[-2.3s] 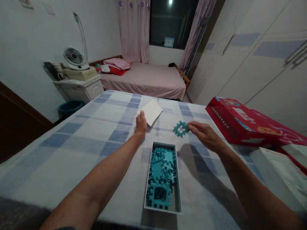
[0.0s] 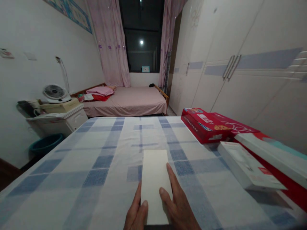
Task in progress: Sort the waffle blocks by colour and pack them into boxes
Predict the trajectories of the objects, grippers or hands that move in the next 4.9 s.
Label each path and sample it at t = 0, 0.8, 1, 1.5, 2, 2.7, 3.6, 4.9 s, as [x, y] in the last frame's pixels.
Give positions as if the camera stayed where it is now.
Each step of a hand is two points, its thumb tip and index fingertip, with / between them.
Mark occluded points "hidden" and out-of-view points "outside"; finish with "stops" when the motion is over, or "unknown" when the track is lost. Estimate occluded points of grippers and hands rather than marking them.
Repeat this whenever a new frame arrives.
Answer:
small white cardboard box: [156, 201] [222, 160] [221, 159] [237, 163] [237, 163] [237, 163] [237, 163] hidden
flat white lid with QR code label: [156, 185] [218, 159] [220, 158] [222, 155] [221, 149] [225, 162] [222, 157] [228, 161]
bunch of teal waffle blocks: hidden [204, 156] [203, 156] [210, 157] [210, 157] hidden hidden hidden
left hand: [146, 197]/[144, 182] [192, 162]/[185, 154] [170, 153]/[167, 147] [167, 152]/[165, 148] [168, 154]/[167, 149] [168, 154]/[168, 150] [168, 155]/[169, 151] [168, 153]/[172, 150]
right hand: [163, 187]/[167, 166] [204, 168]/[209, 154] [206, 172]/[204, 155] [218, 169]/[209, 153] [232, 165]/[219, 153] [232, 160]/[234, 153] [218, 164]/[219, 154] [168, 154]/[163, 150]

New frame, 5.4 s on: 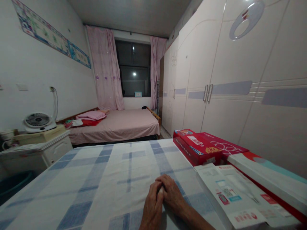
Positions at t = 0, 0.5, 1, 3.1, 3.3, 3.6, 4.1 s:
small white cardboard box: hidden hidden hidden [179, 221] outside outside outside
flat white lid with QR code label: [225, 194] [225, 194] [225, 194] [189, 184] [199, 180] [197, 177] [165, 170]
bunch of teal waffle blocks: hidden hidden hidden [182, 200] [183, 204] [183, 204] [148, 199]
right hand: [163, 189]/[156, 184] [163, 189]/[156, 184] [162, 188]/[156, 184] [197, 203]/[190, 188] [201, 204]/[196, 194] [196, 208]/[198, 190] [164, 210]/[166, 191]

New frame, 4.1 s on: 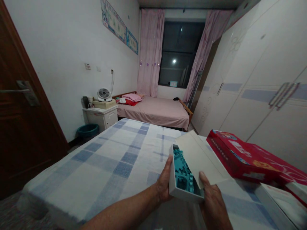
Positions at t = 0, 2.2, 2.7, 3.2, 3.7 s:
small white cardboard box: [185, 174] [90, 134] [84, 132] [150, 167] [169, 176]
flat white lid with QR code label: [201, 158] [180, 165] [179, 165] [165, 165] [160, 171]
bunch of teal waffle blocks: [183, 172] [107, 154] stops
left hand: [173, 156]/[193, 167] [91, 129]/[93, 129] [74, 128]/[85, 129] [145, 152]/[151, 154] [162, 162]/[162, 160]
right hand: [196, 186]/[197, 175] [187, 173]/[184, 166] [187, 171]/[182, 168] [170, 179]/[167, 163] [179, 186]/[181, 164]

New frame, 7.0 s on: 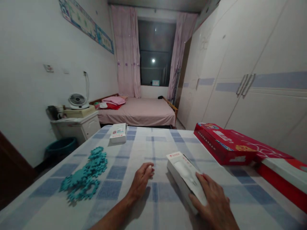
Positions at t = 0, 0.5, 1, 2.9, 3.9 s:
small white cardboard box: [185, 183] [153, 174] [153, 174] hidden [127, 166]
flat white lid with light bulb picture: [189, 176] [179, 168] [168, 158] [126, 182] [137, 164]
bunch of lime green waffle blocks: hidden [153, 172] [152, 171] [100, 177] [100, 177]
left hand: [152, 164]/[154, 165] [149, 166]/[150, 162] [143, 162]/[152, 161] unknown

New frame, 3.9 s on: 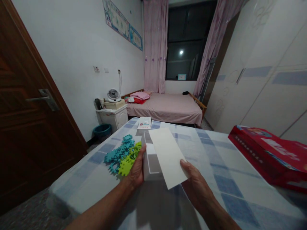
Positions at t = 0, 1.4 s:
small white cardboard box: [153, 157] [159, 129]
flat white lid with light bulb picture: [168, 157] [160, 123]
left hand: [147, 146]/[157, 148] [181, 174]/[183, 173]
right hand: [182, 159]/[172, 159] [176, 139]/[180, 134]

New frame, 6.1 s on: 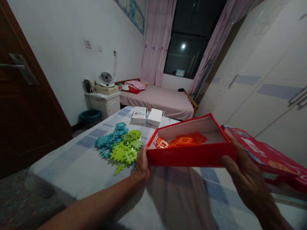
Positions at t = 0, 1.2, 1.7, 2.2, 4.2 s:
long red box with white interior: [189, 144] [157, 127] [175, 129] [201, 127] [217, 166]
bunch of orange waffle blocks: [181, 141] [139, 145] stops
right hand: [224, 156]/[226, 135] [148, 97]/[143, 90] [171, 110]/[165, 98] unknown

